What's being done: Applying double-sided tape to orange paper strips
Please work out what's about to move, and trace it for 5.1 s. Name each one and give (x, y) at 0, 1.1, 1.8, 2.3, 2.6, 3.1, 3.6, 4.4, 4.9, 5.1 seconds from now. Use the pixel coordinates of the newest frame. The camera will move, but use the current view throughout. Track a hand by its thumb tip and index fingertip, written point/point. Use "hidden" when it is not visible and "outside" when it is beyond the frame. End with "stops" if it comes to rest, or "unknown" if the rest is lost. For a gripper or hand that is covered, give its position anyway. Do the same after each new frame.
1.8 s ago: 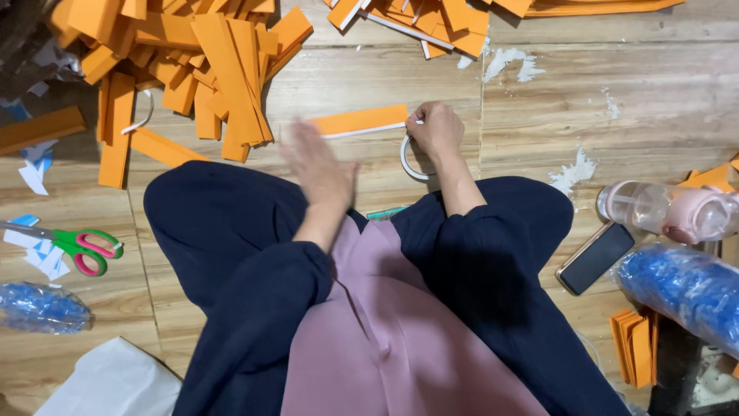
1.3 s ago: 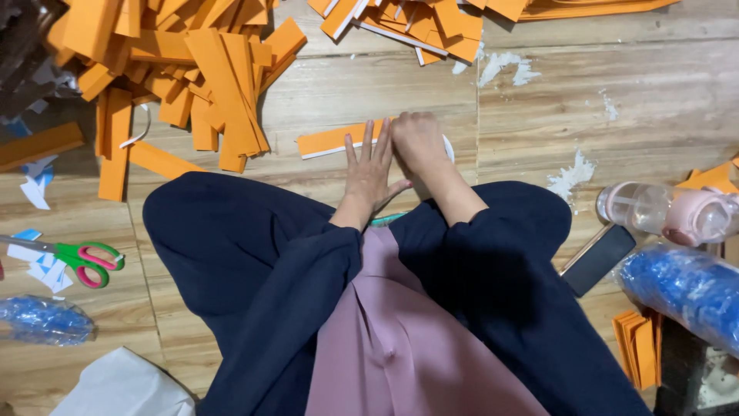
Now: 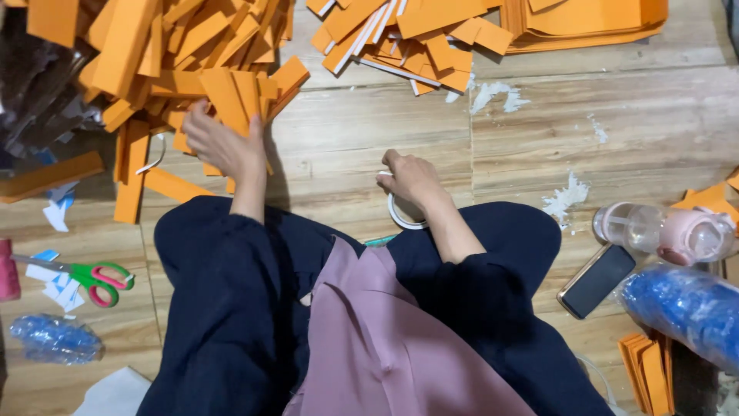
white double-sided tape roll: (408, 207) (422, 207) (385, 212) (380, 218) (369, 213) (368, 212) (367, 213) (393, 204) (428, 169) (437, 168)
orange paper strip: (229, 109) (365, 166) (376, 165) (377, 172) (376, 164) stops
left hand: (256, 119)/(204, 104) (352, 167)/(346, 153) (343, 192)/(344, 188) (339, 192)/(337, 190) (338, 192)/(337, 190) (336, 193)/(337, 189) (334, 198)/(337, 189) (334, 182)/(344, 176) stops
right hand: (381, 177)/(387, 163) (405, 182)/(403, 178) (349, 205)/(367, 203) (355, 205)/(362, 205) (346, 197)/(350, 195) (341, 192)/(351, 193) (341, 192)/(351, 193) (354, 193)/(358, 191) (402, 159)/(408, 158) (412, 155)/(417, 152)

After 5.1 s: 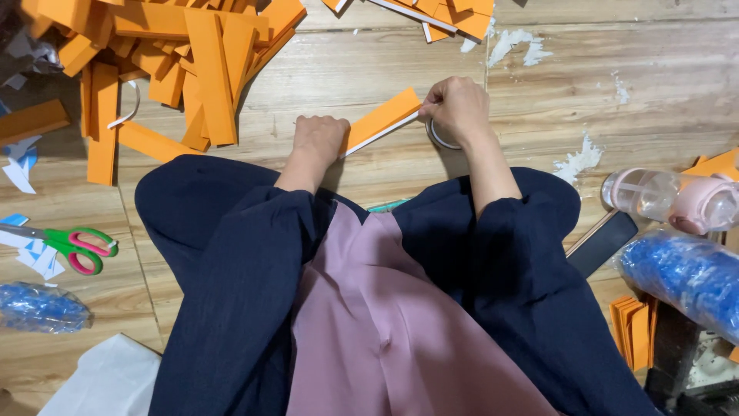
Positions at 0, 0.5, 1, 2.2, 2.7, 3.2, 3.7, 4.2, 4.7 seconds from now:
white double-sided tape roll: (448, 127) (448, 130) (446, 133) (441, 135) (429, 152) (423, 156) (437, 140) (438, 164) (409, 186)
orange paper strip: (380, 120) (380, 119) (379, 120) (377, 120) (361, 122) (353, 122) (343, 126) (321, 138) outside
left hand: (333, 139)/(345, 130) (336, 150)/(339, 131) (335, 151)/(340, 132) (330, 153)/(337, 146) (414, 173)/(405, 122) (358, 168)/(302, 128) (410, 175)/(394, 124) (358, 157)/(349, 134) outside
right hand: (422, 112)/(427, 108) (426, 105)/(431, 105) (423, 104)/(428, 103) (428, 101)/(427, 100) (416, 114)/(419, 114) (412, 121)/(413, 124) (394, 119)/(395, 118) (437, 103)/(452, 99) (379, 154)/(390, 150)

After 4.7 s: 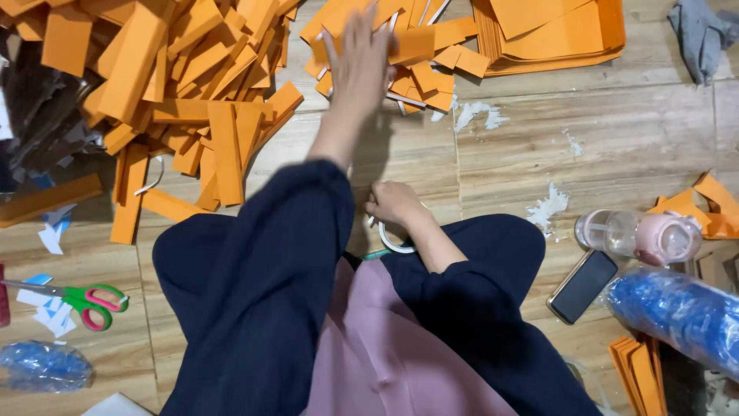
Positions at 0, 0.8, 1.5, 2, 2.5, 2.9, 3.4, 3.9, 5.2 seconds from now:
white double-sided tape roll: (396, 232) (398, 216) (385, 215) (362, 228) (361, 229) (360, 229) (359, 230) (359, 230) (434, 177)
orange paper strip: (375, 47) (423, 49) stops
orange paper strip: (225, 153) (230, 121) (363, 173) (370, 174) stops
left hand: (384, 70)/(387, 48) (223, 153)/(214, 151) (340, 202)/(339, 192) (338, 200)/(341, 191) (338, 202)/(343, 191) (338, 202)/(343, 190) (336, 201)/(343, 190) (336, 212)/(345, 190) (336, 191)/(347, 183)
right hand: (367, 205)/(377, 201) (377, 198)/(384, 192) (364, 195)/(369, 194) (343, 207)/(346, 204) (344, 207)/(347, 205) (342, 208)/(345, 207) (342, 207)/(345, 207) (342, 208)/(346, 207) (410, 162)/(414, 160)

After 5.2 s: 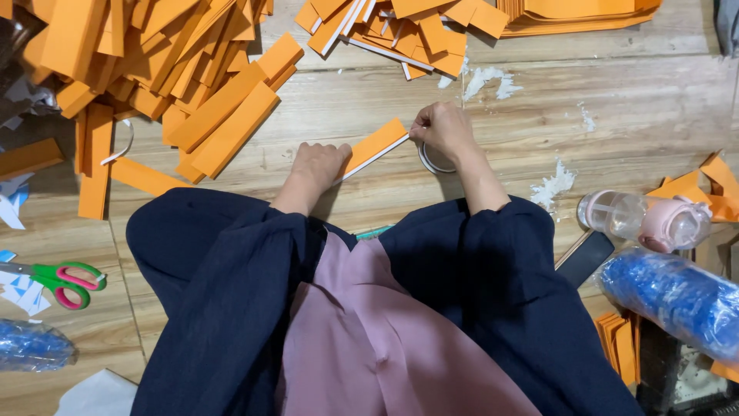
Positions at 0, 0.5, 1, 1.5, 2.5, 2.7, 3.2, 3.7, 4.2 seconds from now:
white double-sided tape roll: (438, 153) (436, 154) (432, 159) (404, 192) (405, 195) (425, 178) (431, 198) (409, 197) (408, 189)
orange paper strip: (369, 148) (369, 148) (370, 150) (346, 172) (337, 179) (335, 179) (334, 182) (327, 186) (328, 180)
left hand: (330, 164)/(342, 155) (328, 166)/(343, 154) (329, 170)/(343, 157) (397, 209)/(383, 162) (389, 217)/(383, 170) (387, 219)/(381, 172) (385, 216)/(381, 172) (350, 194)/(343, 190) (355, 188)/(345, 185)
right hand: (413, 135)/(417, 132) (412, 134)/(414, 131) (410, 133)/(414, 131) (388, 156)/(394, 157) (386, 165)/(389, 167) (386, 164)/(383, 163) (399, 152)/(428, 123) (387, 174)/(396, 134) (387, 160)/(392, 137)

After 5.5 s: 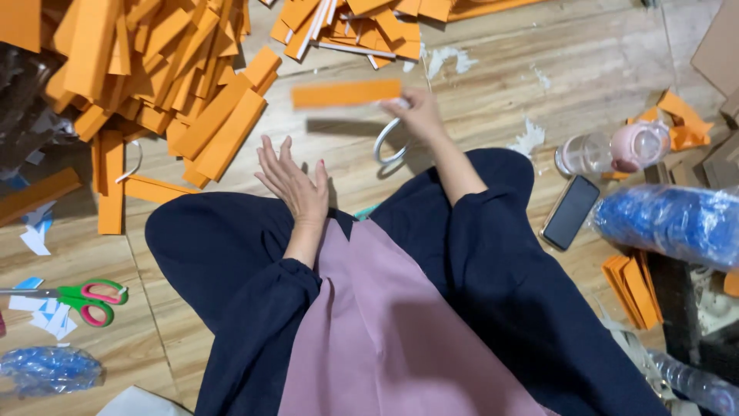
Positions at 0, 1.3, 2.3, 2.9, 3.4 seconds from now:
white double-sided tape roll: (393, 141) (448, 45) (366, 122) (357, 182) (335, 188)
orange paper strip: (346, 94) (377, 2) stops
orange paper strip: (230, 135) (223, 115) (345, 134) (343, 140) (340, 142)
left hand: (323, 163)/(289, 140) (234, 148)/(224, 141) (329, 153)/(333, 137) (314, 165)/(314, 160) (301, 165)/(304, 161)
right hand: (385, 108)/(392, 101) (502, 6)/(494, 0) (358, 83)/(352, 90) (334, 162)/(338, 161) (311, 167)/(314, 166)

